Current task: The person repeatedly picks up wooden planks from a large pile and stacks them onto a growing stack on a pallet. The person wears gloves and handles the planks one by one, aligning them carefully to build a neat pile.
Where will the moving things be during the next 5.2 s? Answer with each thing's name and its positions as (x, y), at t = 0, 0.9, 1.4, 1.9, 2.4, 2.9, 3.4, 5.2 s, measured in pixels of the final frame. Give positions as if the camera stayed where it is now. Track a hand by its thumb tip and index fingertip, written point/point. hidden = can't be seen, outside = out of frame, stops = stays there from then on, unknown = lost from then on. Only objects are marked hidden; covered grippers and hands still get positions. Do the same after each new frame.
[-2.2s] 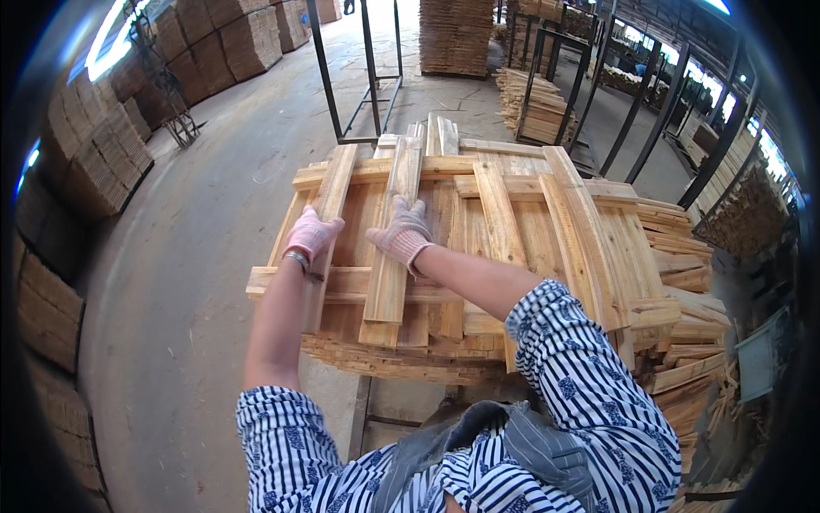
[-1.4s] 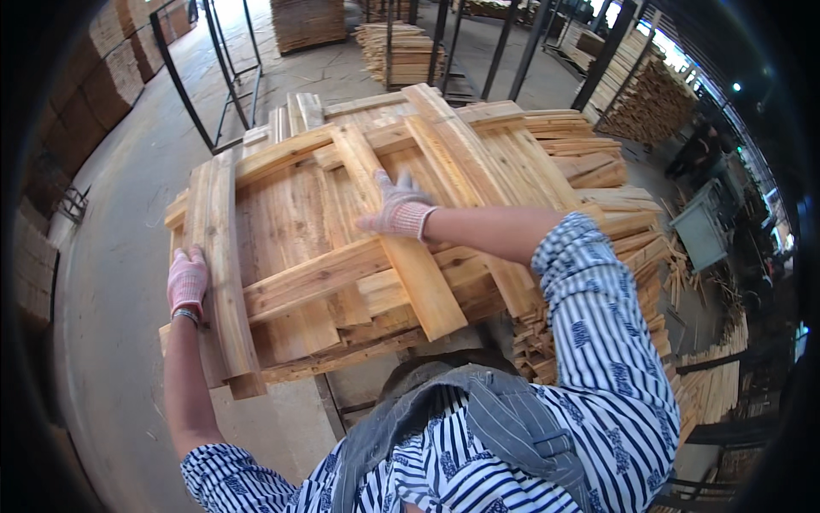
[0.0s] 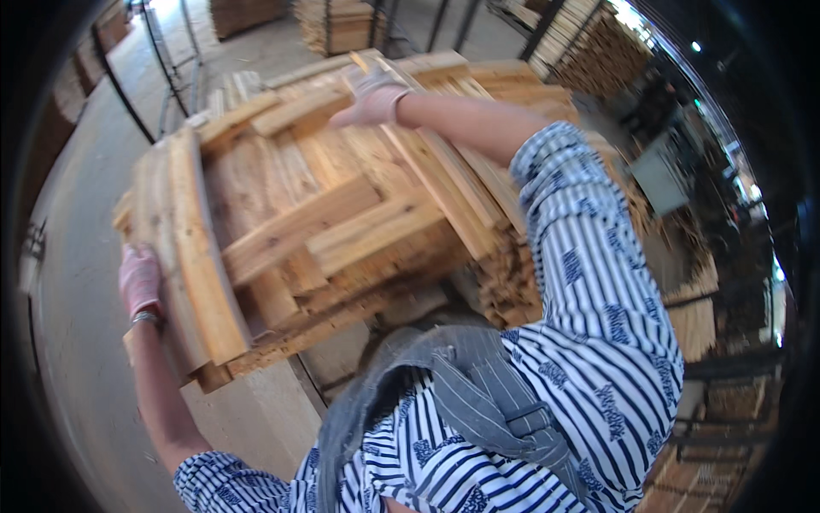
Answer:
grey-brown wooden plank: (151, 256) (144, 249) (148, 267) (150, 267) (143, 262) (143, 277) (126, 288) hidden
pale greyish wooden planks: (172, 256) (172, 256) (172, 256) (172, 256) (172, 256) (169, 260) (148, 279) hidden
golden knotted wooden plank: (200, 250) (200, 250) (200, 250) (200, 250) (200, 250) (197, 244) (173, 267) hidden
small bunch of tan planks: (429, 160) (428, 146) (293, 182) (232, 229) (232, 229) (230, 228) (204, 249) hidden
yellowish wooden plank: hidden (479, 134) (479, 134) (424, 152) (272, 196) (257, 201) (225, 227) hidden
left hand: (140, 241)/(128, 248) (139, 241)/(125, 245) (143, 241)/(131, 249) (145, 239)/(129, 247) (145, 238)/(133, 257) (144, 240)/(140, 260) (122, 266)/(124, 282) (550, 288)/(562, 276)
right hand: (332, 131)/(351, 76) (400, 123)/(413, 81) (236, 148)/(263, 131) (388, 139)/(400, 92) (239, 166)/(260, 138) (214, 192)/(243, 162) (194, 224)/(230, 174) (601, 278)/(603, 291)

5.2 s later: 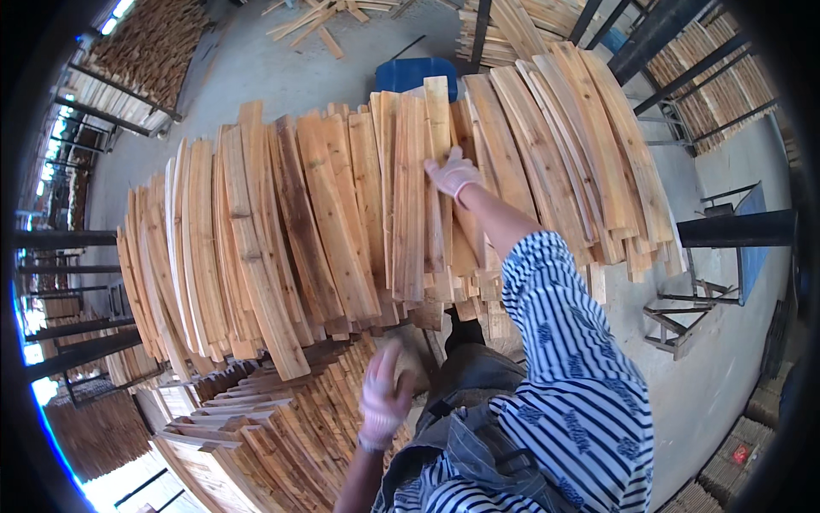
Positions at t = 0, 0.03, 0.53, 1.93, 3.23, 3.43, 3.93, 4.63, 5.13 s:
bundle of brown and cream planks: (420, 192) (421, 191) (410, 192) (333, 181) (236, 481) outside (256, 498) outside outside
left hand: (402, 380)/(388, 356) (407, 357)/(393, 328) (395, 220)/(375, 215) (382, 317)/(357, 275) (236, 497)/(221, 478) outside outside outside outside
right hand: (431, 166)/(459, 155) (428, 170)/(457, 157) (409, 203)/(440, 185) (407, 289)/(425, 202) (238, 483)/(227, 463) outside/(209, 505) (221, 479)/(191, 466) outside outside

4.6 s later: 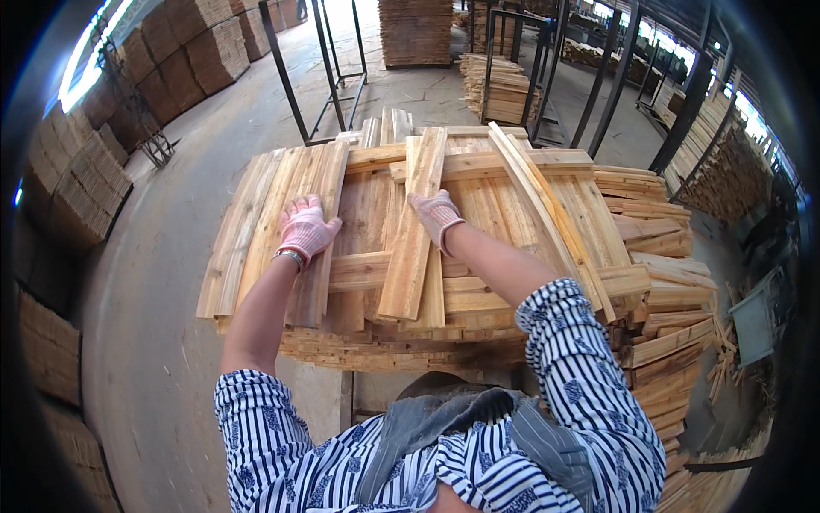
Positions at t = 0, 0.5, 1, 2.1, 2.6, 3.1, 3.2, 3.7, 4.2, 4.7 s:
bundle of brown and cream planks: (416, 228) (347, 237) (347, 236) (365, 241) (387, 226) hidden hidden hidden hidden hidden
bundle of whitish and golden planks: outside outside outside outside outside outside outside outside outside (636, 482)
left hand: (337, 221)/(310, 196) (318, 214)/(309, 202) (316, 211)/(310, 198) (312, 216)/(305, 202) (336, 225)/(334, 206) (520, 396)/(526, 386) (533, 414)/(538, 406) (562, 443)/(562, 434) (646, 473)/(644, 489) (656, 475)/(644, 484)
right hand: (416, 191)/(430, 198) (340, 223)/(354, 211) (537, 214)/(560, 180) (417, 220)/(422, 205) (390, 254)/(396, 229) (597, 492)/(593, 496) outside outside outside (662, 493)/(666, 501)

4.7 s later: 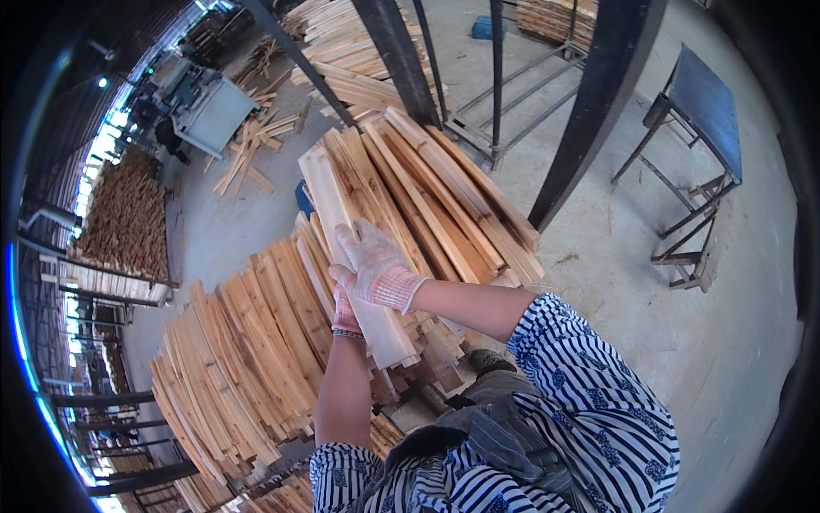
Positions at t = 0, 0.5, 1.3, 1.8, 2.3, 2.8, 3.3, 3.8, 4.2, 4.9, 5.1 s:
bundle of whitish and golden planks: (369, 250) (382, 240) (369, 381) (280, 486) hidden hidden outside outside outside outside outside
left hand: (334, 262)/(359, 249) (350, 247)/(363, 242) (369, 402)/(364, 386) outside unknown
right hand: (335, 266)/(343, 225) (364, 240)/(391, 211) (361, 380)/(372, 356) (309, 494)/(278, 455) unknown

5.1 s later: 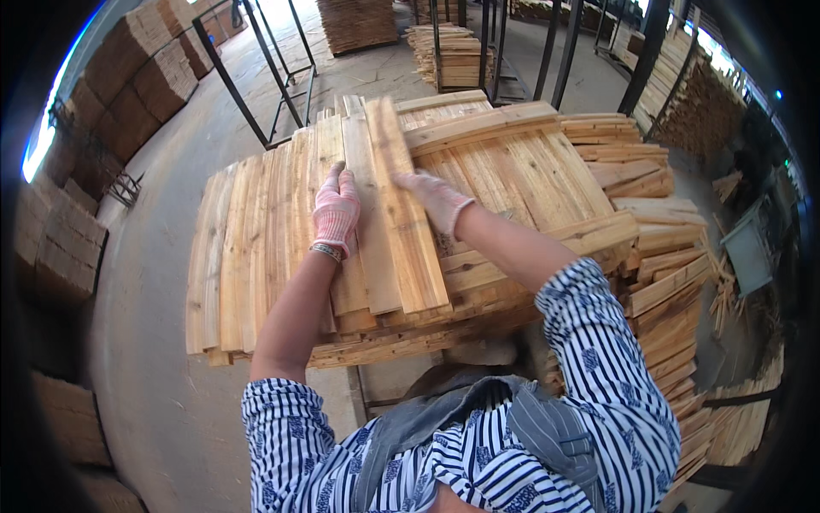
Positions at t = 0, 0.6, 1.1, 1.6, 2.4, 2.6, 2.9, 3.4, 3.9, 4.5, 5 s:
bundle of orange-tan planks: (676, 435) (676, 435) (676, 435) (676, 435) (670, 435) (670, 436) (669, 437) (645, 439) (634, 440) (641, 416) (630, 414)
left hand: (342, 173)/(337, 166) (341, 179)/(336, 172) (357, 193)/(346, 177) (447, 258)/(443, 234) (660, 417)/(652, 406) (657, 427)/(650, 407) (647, 426)/(639, 404) (632, 430)/(624, 420) (621, 434)/(612, 432) (621, 416)/(614, 400) (621, 418)/(610, 404)
right hand: (399, 172)/(393, 180) (406, 173)/(420, 149) (376, 189)/(390, 178) (564, 424)/(559, 425) (636, 456)/(616, 463) (637, 458)/(621, 459) (641, 449)/(622, 458) (629, 454)/(617, 454) (610, 455)/(597, 449) (622, 443)/(600, 442) (614, 425)/(609, 431)

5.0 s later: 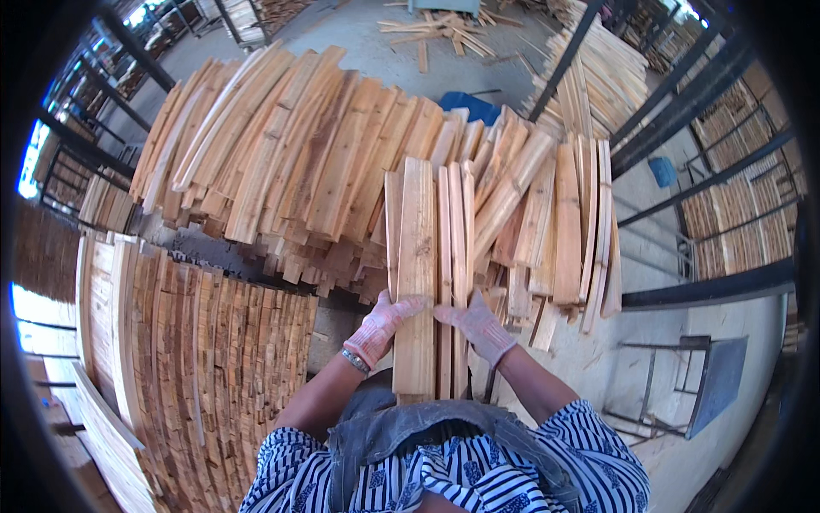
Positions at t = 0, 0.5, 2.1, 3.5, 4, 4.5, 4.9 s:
bundle of orange-tan planks: (430, 280) (312, 241) (59, 352) (95, 277) (98, 319) (101, 322) (94, 310)
left hand: (423, 301)/(406, 291) (350, 331)/(326, 270) (42, 349)/(50, 330) (102, 315)/(85, 322) (105, 366)/(98, 367) (108, 362)/(99, 363) (104, 354)/(95, 353)
right hand: (434, 308)/(461, 294) (427, 278)/(413, 254) (50, 308)/(53, 291) (111, 211)/(119, 212) (101, 304)/(100, 262) (86, 327)/(83, 287) (92, 301)/(83, 274)

